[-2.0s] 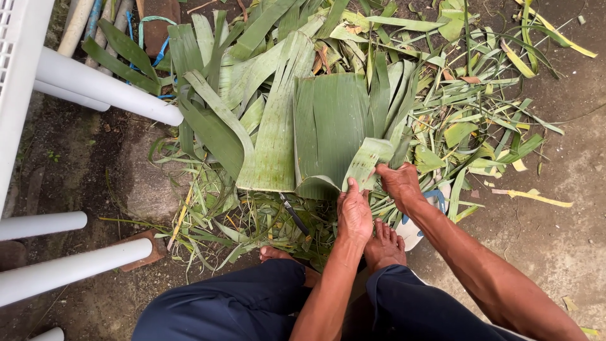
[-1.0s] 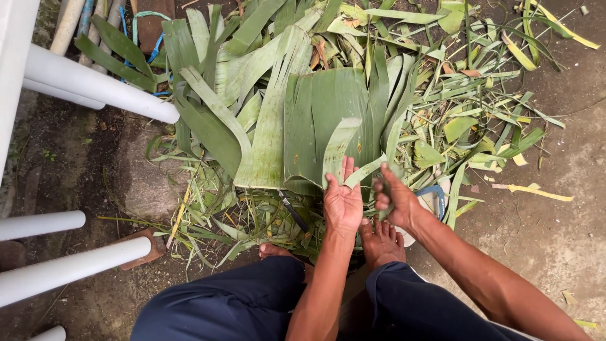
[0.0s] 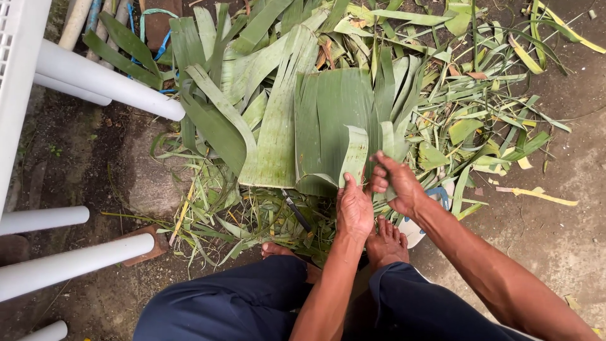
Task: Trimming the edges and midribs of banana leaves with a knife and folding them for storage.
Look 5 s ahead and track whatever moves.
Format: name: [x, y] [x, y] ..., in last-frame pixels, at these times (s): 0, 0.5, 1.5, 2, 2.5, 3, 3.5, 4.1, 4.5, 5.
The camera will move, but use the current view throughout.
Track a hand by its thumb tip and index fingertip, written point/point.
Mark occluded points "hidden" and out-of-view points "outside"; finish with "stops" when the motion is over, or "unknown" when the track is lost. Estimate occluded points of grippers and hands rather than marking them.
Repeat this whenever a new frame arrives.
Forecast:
banana leaf piece with pale underside: [354, 156] [359, 159] [365, 158] [369, 158] [360, 169] [336, 172] [338, 159] [332, 141] [334, 144] [335, 146]
bunch of torn banana leaf strips: [389, 147] [381, 142] [389, 144] [507, 82] [396, 146] [402, 134] [448, 123] [407, 142] [398, 136] [430, 129]
left hand: [348, 173]/[352, 167] [353, 165]/[361, 164] [355, 171]/[366, 165] [344, 177]/[361, 163] [349, 176]/[358, 169] [354, 163]/[367, 173] [347, 162]/[354, 158] [340, 165]/[335, 151] [339, 165]/[342, 155] [330, 169]/[345, 166]
right hand: [379, 157]/[373, 160] [363, 170]/[370, 175] [367, 167]/[373, 172] [470, 75]/[470, 78] [373, 159]/[380, 171] [381, 164]/[391, 165] [415, 125]/[420, 137] [391, 152]/[388, 145] [365, 149]/[370, 147] [393, 132]/[408, 124]

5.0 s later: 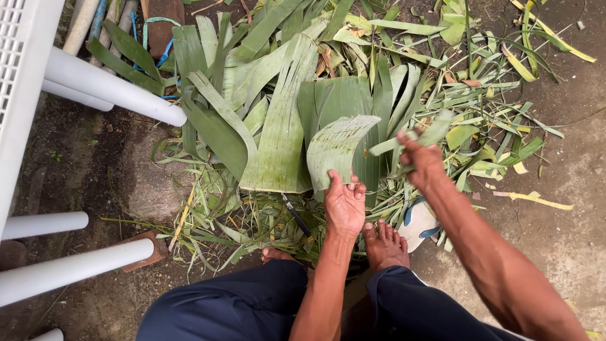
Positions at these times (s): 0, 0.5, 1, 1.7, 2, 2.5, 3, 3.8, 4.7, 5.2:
banana leaf piece with pale underside: [335, 150] [338, 150] [339, 154] [341, 155] [343, 152] [356, 135] [355, 137] [356, 142] [344, 151] [339, 150]
bunch of torn banana leaf strips: [428, 133] [382, 134] [390, 140] [396, 139] [385, 141] [403, 121] [400, 124] [428, 106] [404, 126] [397, 131]
left hand: [330, 172]/[345, 169] [349, 170]/[359, 181] [347, 173]/[358, 181] [336, 171]/[348, 176] [342, 163]/[353, 164] [333, 164]/[349, 171] [333, 167]/[352, 170] [329, 174]/[344, 173] [326, 175]/[349, 178] [343, 171]/[361, 183]
right hand: [392, 135]/[406, 127] [357, 168]/[373, 151] [366, 170]/[377, 168] [382, 156]/[373, 160] [363, 173]/[369, 176] [377, 153]/[387, 161] [376, 156]/[386, 164] [400, 129]/[405, 139] [374, 154]/[381, 156] [370, 161]/[377, 162]

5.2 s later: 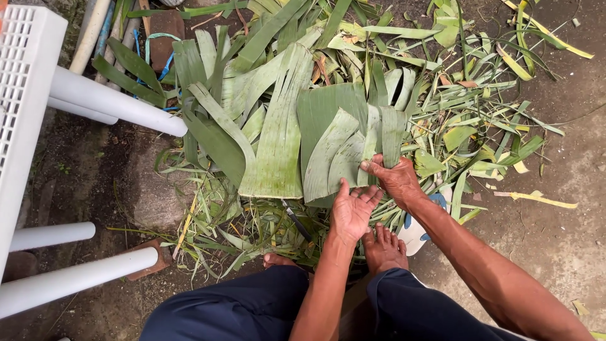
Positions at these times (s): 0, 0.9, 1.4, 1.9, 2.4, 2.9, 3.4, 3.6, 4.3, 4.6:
banana leaf piece with pale underside: [335, 156] [338, 163] [346, 163] [355, 154] [352, 157] [351, 159] [329, 155] [336, 153] [343, 160] [344, 158]
bunch of torn banana leaf strips: [391, 135] [437, 143] [391, 162] [396, 134] [394, 136] [388, 138] [454, 114] [390, 158] [393, 135] [395, 136]
left hand: [339, 177]/[357, 188] [330, 184]/[349, 191] [353, 185]/[355, 192] [341, 178]/[348, 170] [342, 174]/[349, 169] [345, 182]/[353, 181] [316, 179]/[325, 173] [324, 179]/[334, 171] [326, 181]/[352, 183] [322, 182]/[352, 188]
right hand: [365, 166]/[372, 166] [420, 138]/[419, 140] [374, 168]/[374, 176] [376, 166]/[388, 171] [375, 169]/[383, 171] [375, 163]/[382, 169] [421, 122]/[423, 133] [373, 157]/[370, 173] [369, 164]/[379, 170] [367, 158]/[378, 167]

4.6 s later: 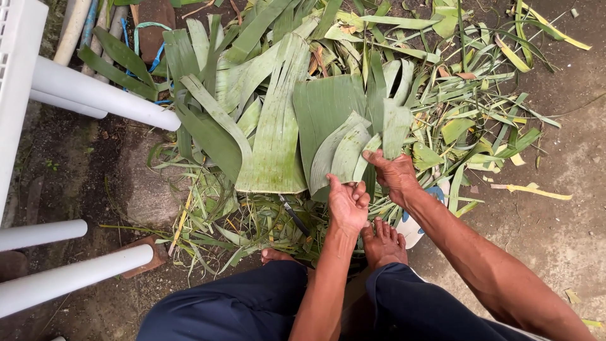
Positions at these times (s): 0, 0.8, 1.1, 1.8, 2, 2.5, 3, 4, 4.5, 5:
banana leaf piece with pale underside: [343, 152] [342, 156] [349, 153] [351, 139] [348, 148] [347, 148] [344, 146] [343, 153] stops
bunch of torn banana leaf strips: [395, 129] [387, 146] [389, 134] [401, 123] [398, 125] [395, 129] [393, 129] [425, 127] [403, 127] [398, 124]
left hand: [321, 176]/[351, 182] [327, 176]/[345, 171] [330, 172]/[348, 172] [330, 168]/[344, 169] [340, 171]/[342, 174] [348, 173]/[347, 173] [351, 174]/[347, 166] [350, 176]/[351, 174] [343, 170]/[346, 167] [350, 170]/[351, 176]
right hand: [367, 152]/[378, 161] [379, 166]/[379, 164] [368, 162]/[376, 165] [371, 156]/[381, 157] [368, 159]/[378, 158] [366, 161]/[376, 160] [366, 154]/[377, 153] [397, 135]/[403, 145] [377, 144]/[374, 142] [364, 156]/[368, 156]

